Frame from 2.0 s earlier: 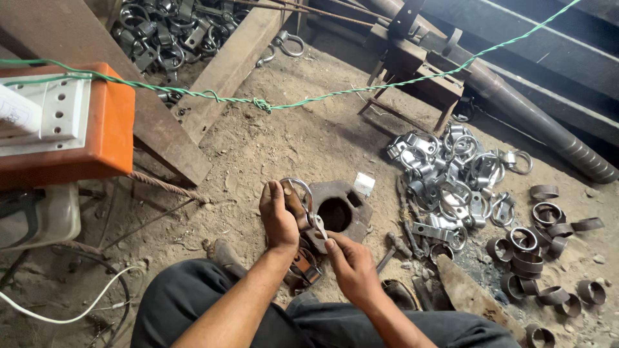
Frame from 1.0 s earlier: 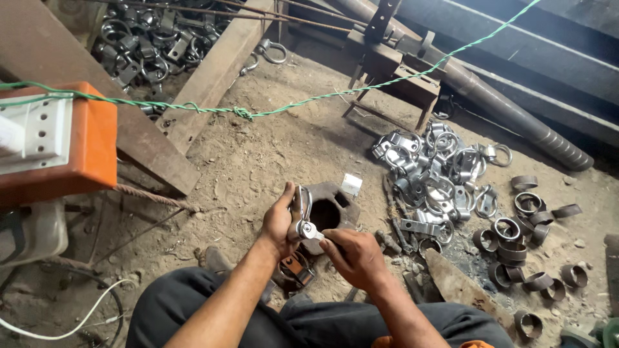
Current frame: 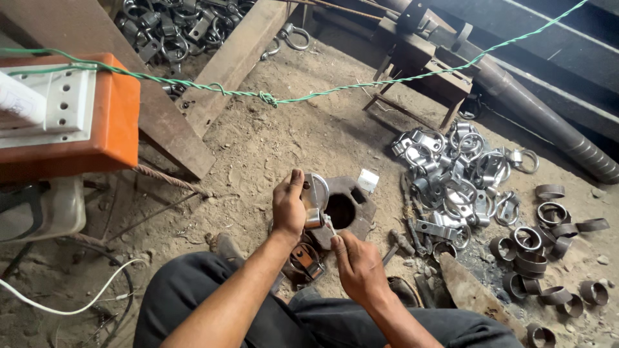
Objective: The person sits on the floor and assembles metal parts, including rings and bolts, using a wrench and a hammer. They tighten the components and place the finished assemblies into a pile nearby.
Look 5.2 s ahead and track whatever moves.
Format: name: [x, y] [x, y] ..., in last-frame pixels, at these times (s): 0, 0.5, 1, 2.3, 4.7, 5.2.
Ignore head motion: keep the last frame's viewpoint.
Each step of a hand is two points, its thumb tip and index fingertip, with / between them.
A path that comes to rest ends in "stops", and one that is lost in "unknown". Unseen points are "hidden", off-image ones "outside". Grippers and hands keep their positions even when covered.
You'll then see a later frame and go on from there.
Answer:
steel open-end wrench: [335, 235] [347, 225] [362, 210] [405, 208] [363, 228] [377, 204]
steel ring shackle with strap: [314, 200] [308, 201] [337, 217] [372, 207] [308, 193] [305, 187]
left hand: [292, 173]/[308, 178] [287, 174]/[307, 176] [326, 185]/[339, 203] [361, 229]/[360, 218] [301, 193]/[304, 195] [281, 167]/[303, 178]
right hand: [334, 236]/[336, 252] [342, 230]/[344, 240] [351, 221]/[344, 208] [401, 206]/[391, 199] [365, 239]/[354, 242] [359, 215]/[343, 223]

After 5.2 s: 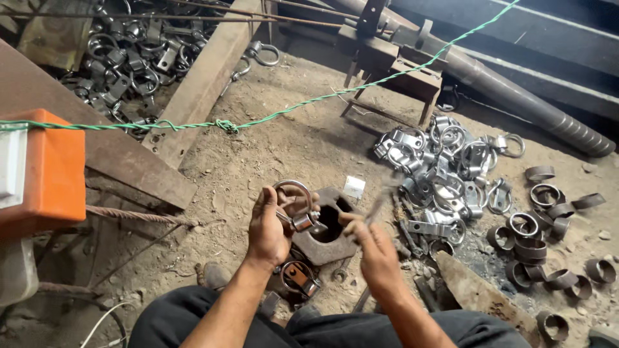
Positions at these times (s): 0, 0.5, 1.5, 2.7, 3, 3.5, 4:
steel open-end wrench: [372, 213] [340, 220] [372, 209] [349, 213] [332, 225] [351, 214] [338, 232]
steel ring shackle with strap: [295, 206] [304, 219] [320, 220] [294, 226] [292, 225] [293, 227] [286, 236]
left hand: [267, 189]/[291, 197] [274, 185]/[301, 192] [311, 217]/[329, 207] [250, 192]/[305, 203] [244, 188]/[299, 196] [244, 190]/[303, 200] [261, 199]/[301, 210]
right hand: [355, 226]/[340, 236] [342, 236]/[335, 252] [369, 225]/[354, 236] [349, 233]/[330, 230] [335, 241]/[320, 250] [354, 229]/[340, 247] [334, 253]/[330, 237]

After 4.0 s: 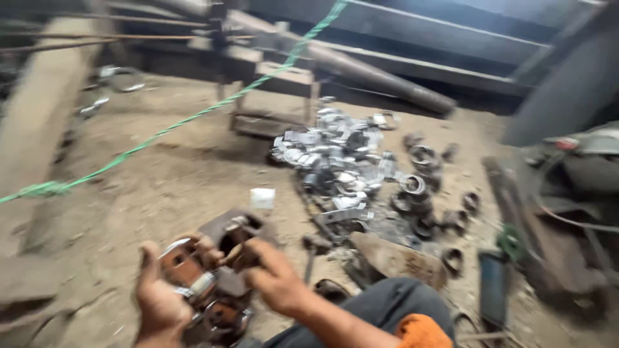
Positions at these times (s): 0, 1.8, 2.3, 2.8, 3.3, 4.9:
steel open-end wrench: [242, 246] hidden [317, 212] [286, 202] [277, 222] hidden
steel ring shackle with strap: [188, 271] [341, 177] stops
steel ring shackle with strap: hidden hidden [224, 268] [196, 283] [213, 289] [230, 225]
right hand: [242, 269]/[236, 254] [359, 247]/[356, 221] [309, 207]/[298, 201] [282, 210]/[272, 205] [267, 249]/[261, 231] unknown

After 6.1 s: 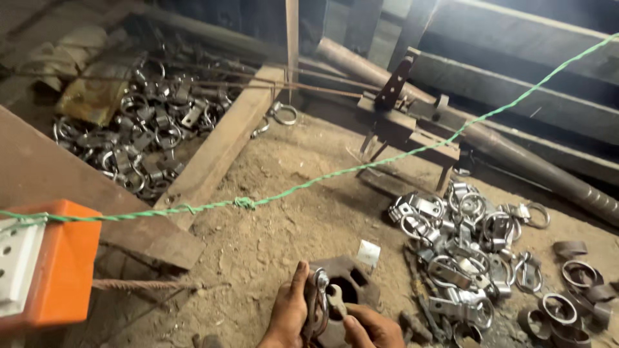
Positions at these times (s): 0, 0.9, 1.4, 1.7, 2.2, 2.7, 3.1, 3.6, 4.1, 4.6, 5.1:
steel open-end wrench: [343, 311] [343, 330] [341, 317] [336, 323] [331, 326] [342, 322] [353, 334] [338, 342] [332, 339] [359, 337] outside
steel ring shackle with strap: [317, 302] [317, 299] [322, 300] [321, 306] [317, 310] [313, 315] [306, 342] [316, 312] [317, 310] [313, 340] outside
left hand: [300, 263]/[318, 285] [314, 286]/[317, 290] [317, 280]/[322, 292] [309, 275]/[319, 290] [301, 276]/[316, 298] [307, 269]/[321, 295] [328, 300]/[324, 335] [303, 274]/[308, 300] [307, 278]/[312, 301] [334, 297]/[324, 329] outside
right hand: [351, 316]/[345, 307] [342, 320]/[327, 317] [343, 318]/[338, 308] [334, 322]/[332, 310] [330, 327]/[328, 312] [335, 324]/[333, 312] [357, 340]/[356, 328] [337, 323]/[327, 336] [332, 326]/outside [356, 344]/[356, 343] outside

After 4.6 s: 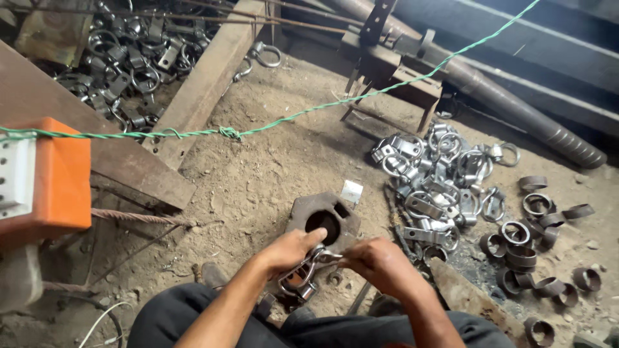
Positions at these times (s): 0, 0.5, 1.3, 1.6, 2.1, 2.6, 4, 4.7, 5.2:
steel open-end wrench: [343, 259] [339, 324] [351, 311] [351, 298] [356, 287] [347, 287] [349, 284] [352, 278] [382, 266]
steel ring shackle with strap: [304, 268] [310, 320] [325, 319] [323, 310] [321, 303] [320, 299] stops
left hand: [321, 231]/[313, 260] [326, 295]/[299, 303] [313, 288]/[325, 305] [318, 283]/[325, 294] [317, 274]/[320, 290] [314, 272]/[320, 287] [314, 271]/[321, 285] [312, 268]/[320, 283] [301, 263]/[315, 284]
right hand: [341, 264]/[341, 264] [341, 331]/[337, 328] [335, 313]/[337, 309] [334, 303]/[332, 297] [343, 285]/[339, 285] [334, 287]/[329, 285] [331, 289]/[330, 283] [338, 281]/[338, 275] [376, 258]/[372, 250]

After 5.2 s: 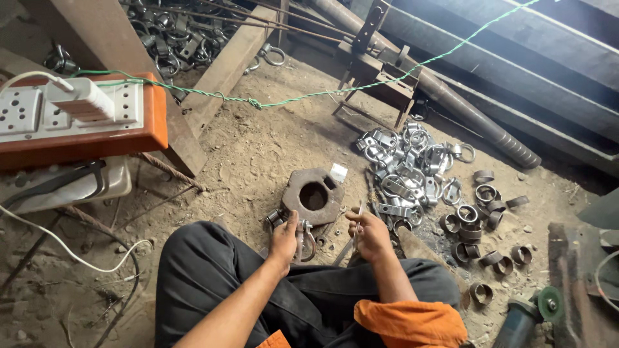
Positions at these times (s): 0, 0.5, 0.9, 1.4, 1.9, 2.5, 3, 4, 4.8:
steel open-end wrench: [358, 222] [395, 227] [367, 230] [328, 236] [350, 230] [346, 233] [354, 230] [361, 227] [347, 229]
steel ring shackle with strap: [305, 241] [306, 239] [307, 237] [304, 235] [312, 242] [331, 246] [335, 247] [340, 247] [328, 248]
left hand: [294, 211]/[303, 231] [296, 211]/[317, 225] [300, 210]/[315, 225] [298, 210]/[310, 225] [303, 215]/[317, 221] [324, 235]/[328, 215] [325, 233]/[326, 226] [311, 225]/[322, 224] [325, 232]/[326, 224]
right hand: [353, 215]/[350, 211] [372, 238]/[364, 227] [356, 247]/[351, 237] [343, 246]/[341, 236] [342, 243]/[337, 236] [328, 245]/[328, 234] [336, 243]/[334, 232] [349, 243]/[342, 232] [329, 247]/[329, 234]

